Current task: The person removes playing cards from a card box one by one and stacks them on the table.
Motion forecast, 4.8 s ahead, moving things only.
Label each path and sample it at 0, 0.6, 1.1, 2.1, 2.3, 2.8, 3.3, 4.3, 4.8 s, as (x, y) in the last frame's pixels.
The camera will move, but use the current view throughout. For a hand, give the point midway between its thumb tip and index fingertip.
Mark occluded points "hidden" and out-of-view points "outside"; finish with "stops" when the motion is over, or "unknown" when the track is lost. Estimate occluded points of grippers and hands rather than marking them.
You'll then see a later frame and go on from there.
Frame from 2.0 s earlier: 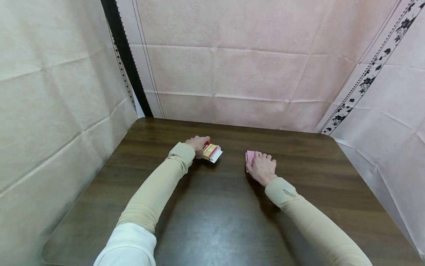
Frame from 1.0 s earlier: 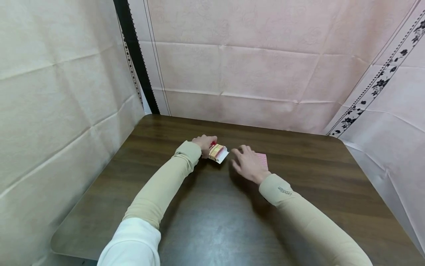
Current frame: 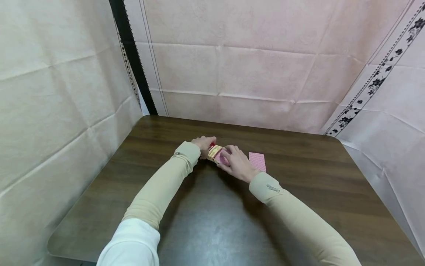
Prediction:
pink-backed playing card: (222, 157) (249, 153) (254, 157) (258, 161) (258, 161) (258, 161) (258, 161) hidden hidden
pink-backed playing card: hidden hidden hidden hidden hidden hidden (223, 157) (254, 154) (252, 158)
right hand: (218, 162) (248, 156) (252, 159) (225, 156) (220, 160) (221, 162) (218, 160) (251, 156) (252, 159)

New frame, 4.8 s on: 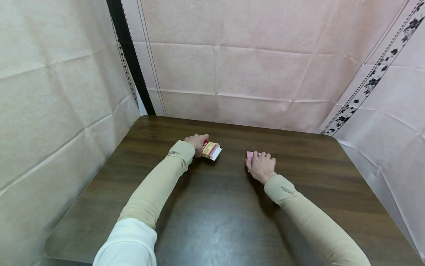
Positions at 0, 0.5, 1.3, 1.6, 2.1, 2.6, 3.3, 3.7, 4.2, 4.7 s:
pink-backed playing card: hidden hidden hidden (222, 156) (247, 151) (251, 155) (254, 158) stops
left hand: (201, 149) (203, 149) (207, 150) (207, 151) (204, 149) (204, 149) (204, 149) (207, 150) stops
right hand: (250, 158) (237, 153) (218, 161) (218, 160) (245, 154) (250, 158) (241, 154) (220, 157) stops

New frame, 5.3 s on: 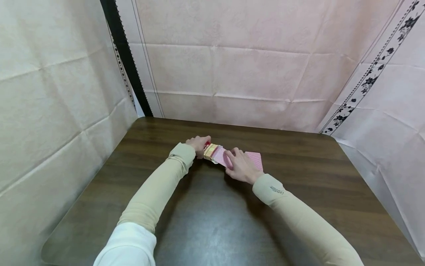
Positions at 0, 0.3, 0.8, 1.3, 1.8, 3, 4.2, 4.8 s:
pink-backed playing card: (223, 157) (241, 152) (250, 157) (251, 159) (254, 160) (254, 160) hidden hidden
pink-backed playing card: hidden hidden hidden hidden hidden (220, 156) (250, 157) (249, 155)
right hand: (224, 160) (239, 156) (248, 160) (231, 156) (211, 158) (215, 158) (249, 157) (248, 158)

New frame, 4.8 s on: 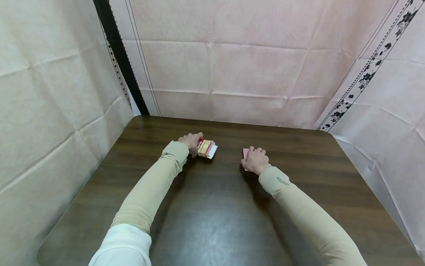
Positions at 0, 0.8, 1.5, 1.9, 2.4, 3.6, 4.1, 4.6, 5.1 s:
pink-backed playing card: hidden hidden hidden (217, 152) (219, 153) (250, 158) stops
right hand: (246, 156) (241, 150) (208, 160) (211, 158) (223, 157) (244, 154) (214, 158) (213, 157) (222, 156)

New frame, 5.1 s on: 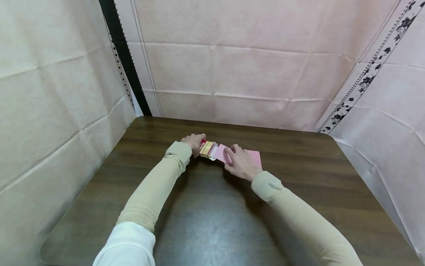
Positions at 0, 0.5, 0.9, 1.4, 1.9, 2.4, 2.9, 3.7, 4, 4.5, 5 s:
pink-backed playing card: (224, 154) (250, 153) (248, 156) (253, 159) (253, 159) (253, 159) (253, 159) hidden hidden hidden hidden
pink-backed playing card: hidden hidden hidden hidden hidden (218, 155) (218, 157) (251, 157) (248, 159) (246, 165) (250, 165)
right hand: (224, 157) (247, 156) (246, 157) (224, 155) (216, 160) (216, 160) (216, 160) (251, 156) (247, 156) (243, 156) (231, 149)

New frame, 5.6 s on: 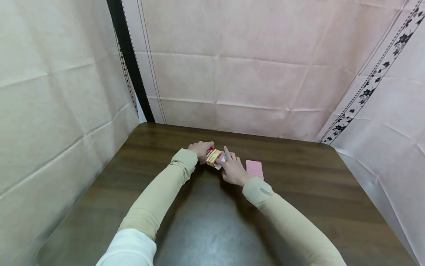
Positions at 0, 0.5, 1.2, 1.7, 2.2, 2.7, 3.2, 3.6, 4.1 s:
pink-backed playing card: hidden (220, 163) (252, 162) (254, 168) (254, 168) (254, 168) (254, 168) hidden hidden
pink-backed playing card: hidden hidden hidden hidden hidden (219, 161) (219, 163) (249, 157) (252, 165)
left hand: (206, 156) (203, 157) (199, 157) (200, 157) (203, 157) (202, 158) (198, 158) stops
right hand: (218, 166) (218, 165) (251, 163) (245, 161) (217, 164) (213, 166) (221, 165) (246, 161) (251, 166)

